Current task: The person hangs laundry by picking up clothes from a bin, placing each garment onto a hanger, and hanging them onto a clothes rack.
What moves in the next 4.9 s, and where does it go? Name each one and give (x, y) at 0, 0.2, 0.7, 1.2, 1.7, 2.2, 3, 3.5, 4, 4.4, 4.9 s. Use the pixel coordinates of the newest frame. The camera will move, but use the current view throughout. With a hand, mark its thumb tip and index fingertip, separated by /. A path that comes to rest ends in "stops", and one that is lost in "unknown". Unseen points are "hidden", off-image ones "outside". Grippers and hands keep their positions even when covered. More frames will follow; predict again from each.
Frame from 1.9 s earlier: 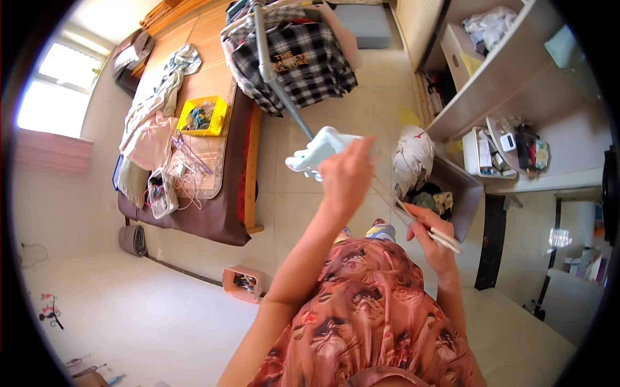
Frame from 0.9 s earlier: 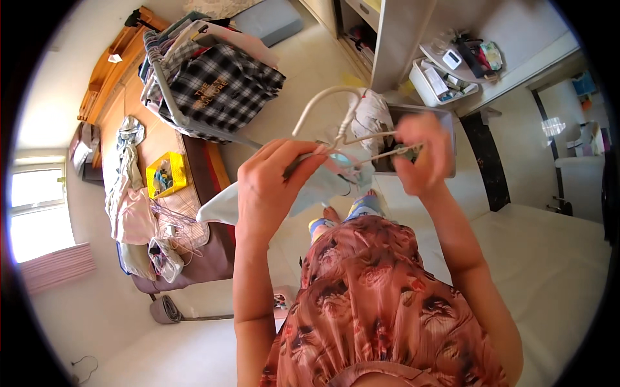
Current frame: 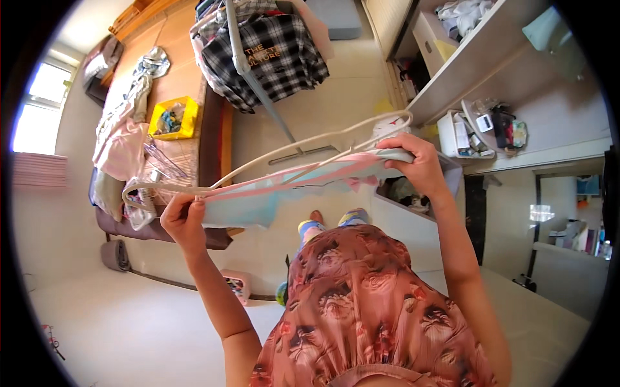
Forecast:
light blue Hello Kitty T-shirt: (291, 186) (318, 188) (331, 181) (334, 175) (349, 174) (350, 163) (341, 155) (345, 162) (338, 165) (317, 161) (353, 119)
white clothes hanger: (276, 163) (278, 177) (273, 160) (292, 170) (315, 158) (305, 133) (304, 129) (314, 144) (307, 145) (283, 138) (366, 67)
left hand: (200, 195)/(195, 196) (214, 198)/(211, 197) (212, 186)/(209, 183) (259, 181)/(254, 174) (292, 168)/(293, 162) (261, 146)/(259, 145) (273, 147)/(273, 141) (291, 152)/(292, 146) (283, 144)/(286, 140) (261, 146)/(262, 134) (261, 114)/(264, 105)
right hand: (385, 163)/(383, 147) (409, 158)/(408, 144) (425, 146)/(422, 143) (408, 160)/(410, 134) (421, 161)/(420, 139) (451, 148)/(454, 123) (408, 121)/(409, 119) (400, 133)/(393, 103) (407, 132)/(405, 132) (380, 133)/(377, 125) (438, 87)/(436, 84)

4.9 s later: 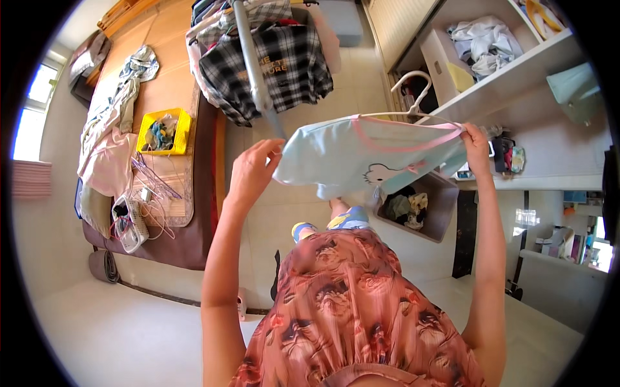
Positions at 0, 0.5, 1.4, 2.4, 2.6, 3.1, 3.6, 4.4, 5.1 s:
light blue Hello Kitty T-shirt: (368, 155) (334, 114) (273, 91) (275, 76) stops
white clothes hanger: (402, 116) (327, 76) (263, 57) (254, 32) stops
left hand: (278, 156)/(282, 144) (217, 108)/(214, 99) (231, 77)/(231, 71) (222, 102)/(219, 93) (248, 159)/(247, 153) (236, 207)/(236, 201) (188, 218)/(188, 214) (174, 224)/(175, 222) (154, 234)/(155, 232)
right hand: (459, 132)/(457, 128) (386, 78)/(383, 76) (315, 51)/(312, 46) (322, 75)/(321, 64) (330, 143)/(331, 137) (253, 219)/(251, 218) (193, 204)/(193, 201) (189, 215)/(191, 213) (191, 217)/(193, 214)

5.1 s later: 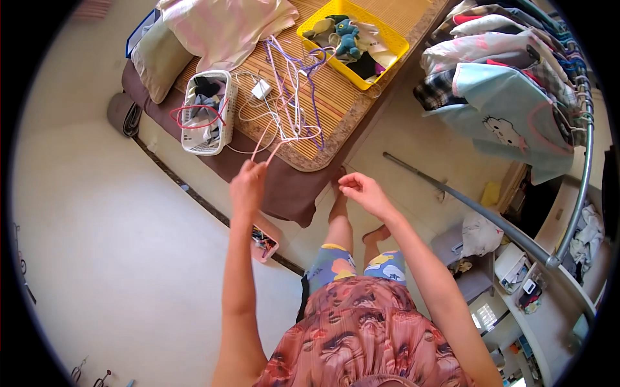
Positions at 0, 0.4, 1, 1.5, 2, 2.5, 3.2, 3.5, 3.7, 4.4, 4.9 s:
pink clothes hanger: (271, 134) (289, 151) (258, 140) (431, 249) (463, 311) (466, 301) (462, 280) (454, 283) (447, 279) (467, 303) (473, 319)
white printed shirt with gray collar: hidden hidden hidden hidden (451, 277) (451, 277) (451, 277) (451, 277) (444, 272) (459, 303) (463, 301)
left hand: (266, 169)/(266, 165) (298, 189)/(296, 180) (263, 187)/(263, 183) (396, 271)/(399, 266) (432, 319)/(438, 314) (452, 292)/(453, 289) (448, 274)/(449, 273) (439, 281)/(440, 279) (440, 277)/(441, 276) (458, 284)/(452, 284) (452, 275)/(446, 274)
right hand: (343, 188)/(342, 181) (312, 151)/(311, 155) (318, 173)/(320, 158) (431, 238)/(424, 230) (465, 311)/(463, 302) (467, 302)/(465, 295) (456, 277)/(456, 278) (447, 277)/(449, 275) (439, 273)/(443, 273) (454, 313)/(454, 309) (460, 323)/(461, 319)

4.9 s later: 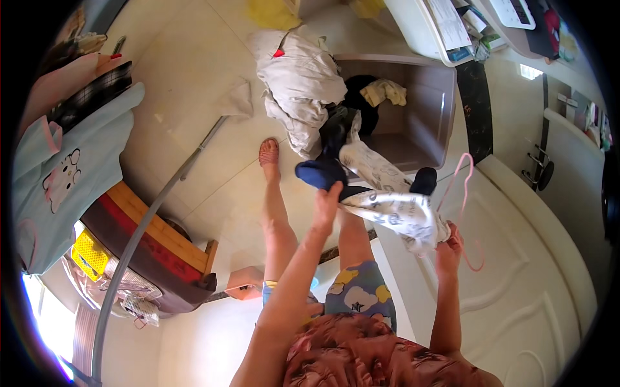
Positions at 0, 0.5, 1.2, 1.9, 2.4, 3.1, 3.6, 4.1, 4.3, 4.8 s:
pink clothes hanger: (457, 208) (485, 230) (510, 250) (482, 384) outside outside outside outside outside outside
white printed shirt with gray collar: (399, 203) (422, 218) (457, 255) outside outside outside outside outside outside outside
navy blue garment: (325, 172) (305, 156) (293, 119) stops
left hand: (337, 185)/(336, 187) (300, 168)/(302, 169) (379, 224)/(379, 201) outside outside outside outside outside outside outside
right hand: (434, 236)/(436, 223) (463, 251)/(466, 242) (480, 286)/(489, 267) outside/(478, 372) outside outside outside outside outside outside

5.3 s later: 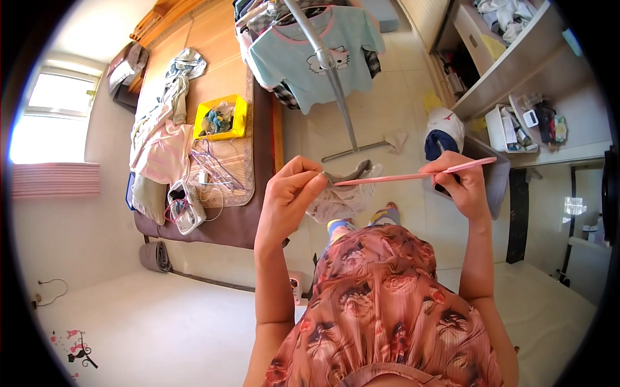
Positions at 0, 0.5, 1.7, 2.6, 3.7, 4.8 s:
pink clothes hanger: (407, 177) (390, 184) (405, 181) (362, 190) (285, 192) (311, 167)
white printed shirt with gray collar: (341, 193) (311, 175) (357, 189) (357, 201) (321, 193) (332, 175)
left hand: (324, 178)/(321, 184) (371, 185)/(369, 175) (326, 201)/(321, 187) (343, 206)/(342, 189) (255, 210)/(253, 194) (294, 176)/(296, 161)
right hand: (432, 178)/(427, 173) (397, 179)/(394, 166) (420, 168)/(418, 161) (373, 188)/(377, 178) (383, 161)/(381, 160) (379, 147)/(372, 137)

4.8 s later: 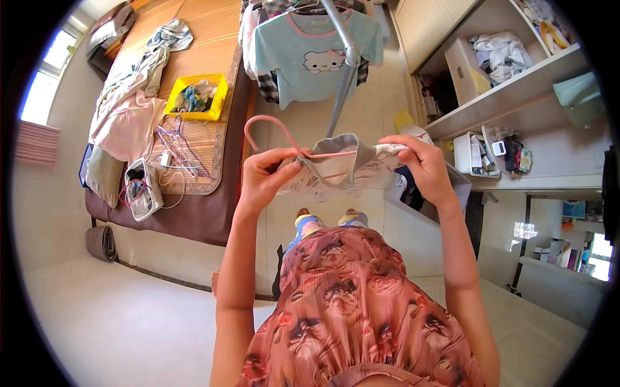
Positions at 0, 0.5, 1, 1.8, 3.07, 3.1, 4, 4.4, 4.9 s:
pink clothes hanger: (320, 158) (330, 150) (336, 160) (361, 125) (342, 28) (339, 25) (318, 30) stops
white printed shirt with gray collar: (341, 169) (355, 170) (360, 177) (357, 139) (331, 37) (328, 36) (317, 45) stops
left hand: (297, 164)/(302, 150) (314, 155)/(320, 144) (320, 161)/(327, 153) (320, 129)/(327, 117) (301, 42)/(303, 38) (300, 37)/(302, 32) (287, 36)/(285, 35) (280, 43)/(276, 39) (276, 39)/(281, 30)
right hand: (395, 150)/(386, 139) (407, 162)/(402, 156) (396, 183)/(396, 169) (401, 134)/(399, 126) (371, 31)/(367, 28) (366, 29)/(362, 26) (354, 34)/(353, 34) (361, 42)/(356, 38) (366, 37)/(359, 34)

